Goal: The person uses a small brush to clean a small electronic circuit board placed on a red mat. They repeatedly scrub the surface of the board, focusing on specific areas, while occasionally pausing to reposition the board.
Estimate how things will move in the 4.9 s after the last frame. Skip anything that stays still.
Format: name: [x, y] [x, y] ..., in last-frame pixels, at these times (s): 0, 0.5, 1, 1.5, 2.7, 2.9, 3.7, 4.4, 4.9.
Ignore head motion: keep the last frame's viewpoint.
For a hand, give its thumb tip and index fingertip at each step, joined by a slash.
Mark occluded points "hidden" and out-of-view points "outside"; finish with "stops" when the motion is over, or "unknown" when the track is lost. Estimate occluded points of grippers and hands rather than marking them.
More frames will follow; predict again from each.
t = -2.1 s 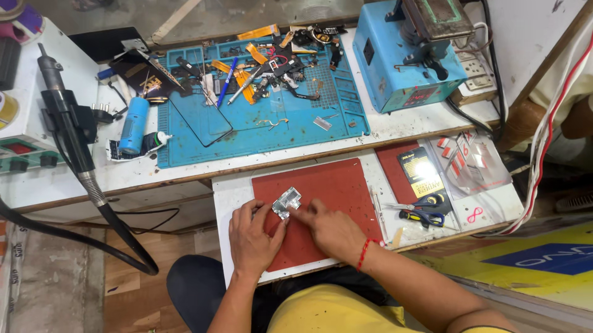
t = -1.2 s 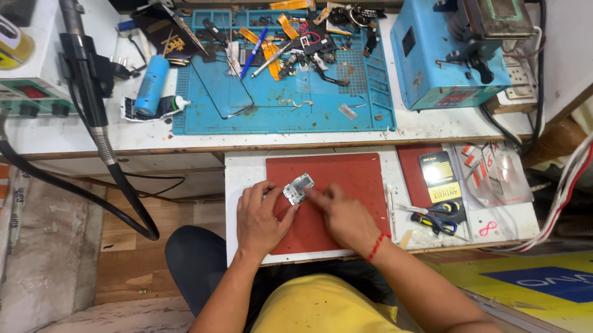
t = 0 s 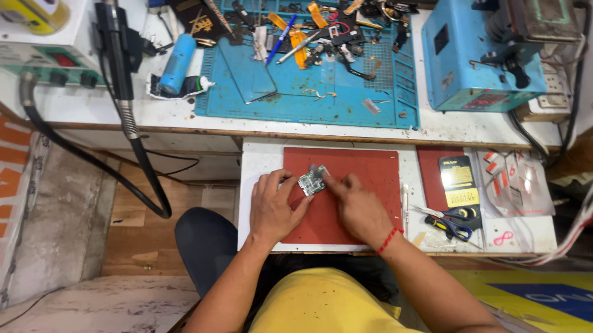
purple toothbrush: [319, 173] [317, 171] [319, 174] [312, 186] [302, 178] [309, 184] [318, 181] [311, 182] [333, 169]
left hand: [309, 200]/[297, 179] [307, 199]/[296, 178] [305, 200]/[293, 179] [308, 199]/[296, 180] [307, 201]/[291, 173] [306, 199]/[291, 172] [306, 202]/[296, 181] [307, 196]/[295, 174] [313, 188]/[307, 172]
right hand: [342, 198]/[324, 173] [343, 199]/[324, 174] [345, 203]/[326, 177] [344, 209]/[320, 186] [337, 204]/[314, 179] [340, 209]/[315, 183] [343, 202]/[324, 179] [334, 202]/[317, 182] [337, 189]/[336, 165]

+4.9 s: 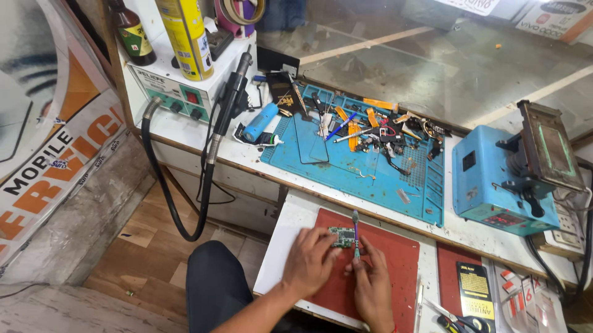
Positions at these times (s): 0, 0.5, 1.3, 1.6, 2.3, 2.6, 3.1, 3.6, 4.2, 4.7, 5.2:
small green circuit board: [342, 238] [346, 237] [360, 242] [357, 245] [352, 242] stops
purple toothbrush: [357, 242] [354, 250] [341, 254] [342, 261] [339, 259] [341, 255] [343, 258] [337, 254] [339, 255] [338, 266] [340, 257]
left hand: [338, 251]/[337, 235] [344, 261]/[343, 275] [326, 272]/[336, 256] [325, 280]/[332, 262] [330, 273]/[330, 265] [333, 271]/[335, 259] [331, 271]/[335, 258] [330, 270]/[330, 259] [332, 269]/[332, 260] [329, 280]/[331, 270] [336, 271]/[337, 261]
right hand: [357, 262]/[360, 239] [359, 263]/[367, 239] [371, 258]/[377, 232] [366, 259]/[370, 237] [364, 254]/[366, 236] [363, 248]/[364, 231] [363, 246]/[364, 229] [361, 247]/[362, 231] stops

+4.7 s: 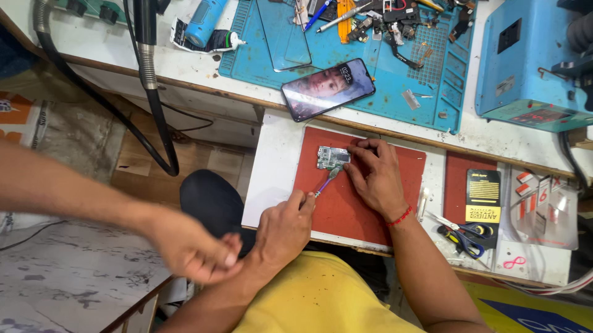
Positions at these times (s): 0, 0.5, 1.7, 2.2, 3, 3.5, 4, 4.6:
small green circuit board: [334, 158] [333, 159] [321, 157] [336, 158] [336, 167] [334, 167] [334, 166] [335, 162]
purple toothbrush: [320, 190] [322, 180] [358, 176] [386, 169] [348, 166] [349, 159] [343, 154] [331, 167]
left hand: [310, 206]/[312, 194] [317, 196]/[318, 184] [342, 199]/[336, 178] [330, 178]/[328, 143] [334, 183]/[330, 153] [334, 183]/[328, 152] [331, 183]/[326, 150] [328, 180]/[323, 150]
right hand: [347, 165]/[350, 147] [350, 167]/[352, 150] [348, 173]/[331, 170] [388, 181]/[387, 164] [360, 193]/[348, 169] [360, 183]/[354, 162] [362, 182]/[350, 157] [356, 196]/[337, 170]

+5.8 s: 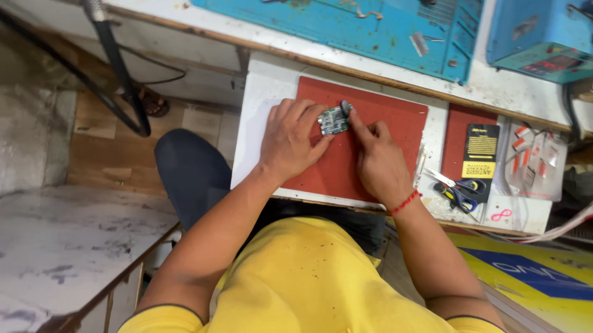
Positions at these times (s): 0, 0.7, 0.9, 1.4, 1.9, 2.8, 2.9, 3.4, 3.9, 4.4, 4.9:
purple toothbrush: [347, 109] [344, 101] [353, 116] [345, 107] [351, 117] [347, 110] [334, 123] [341, 121] [353, 122] [335, 126] [327, 126]
right hand: [365, 146]/[353, 113] [361, 136]/[353, 106] [366, 147]/[359, 116] [361, 137]/[350, 110] [369, 152]/[356, 121] [366, 149]/[352, 114] [358, 156]/[341, 127] [362, 157]/[348, 127] [359, 151]/[356, 125] [358, 160]/[340, 130] [357, 158]/[334, 130]

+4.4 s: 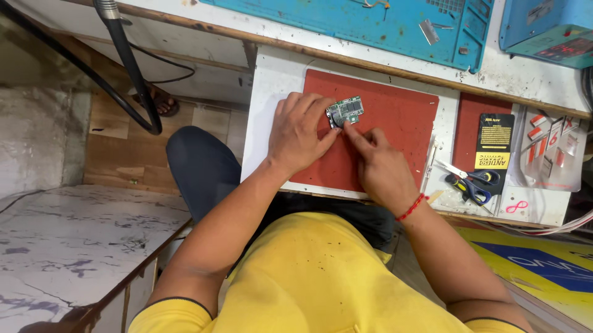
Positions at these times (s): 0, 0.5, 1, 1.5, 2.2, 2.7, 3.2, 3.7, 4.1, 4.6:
purple toothbrush: [340, 120] [331, 121] [340, 128] [345, 122] [345, 116] [341, 116] [336, 121] [394, 122] [297, 158] [349, 101]
right hand: [363, 154]/[345, 124] [362, 152]/[339, 125] [367, 163]/[346, 130] [367, 159]/[351, 126] [368, 149]/[350, 117] [365, 146]/[348, 120] [350, 153]/[342, 126] [394, 149]/[396, 118] [335, 183]/[304, 160] [366, 131]/[357, 108]

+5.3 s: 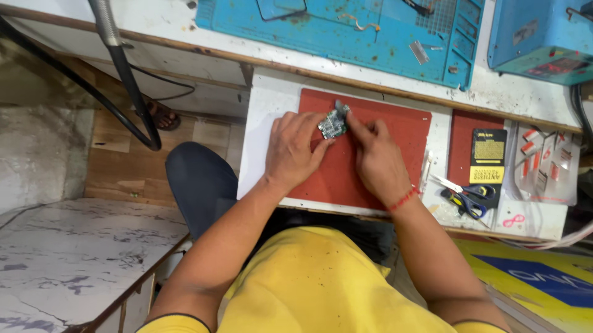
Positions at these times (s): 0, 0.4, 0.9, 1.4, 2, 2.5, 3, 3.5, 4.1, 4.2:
purple toothbrush: [342, 110] [327, 133] [331, 126] [341, 125] [345, 121] [334, 127] [337, 122] [338, 119] [343, 117] [349, 125]
right hand: [362, 142]/[349, 114] [354, 161]/[333, 136] [357, 159]/[338, 131] [366, 160]/[347, 129] [362, 152]/[350, 126] [355, 156]/[340, 129] [361, 151]/[345, 125] [357, 144]/[343, 119] [356, 146]/[350, 119] [354, 147]/[349, 118]

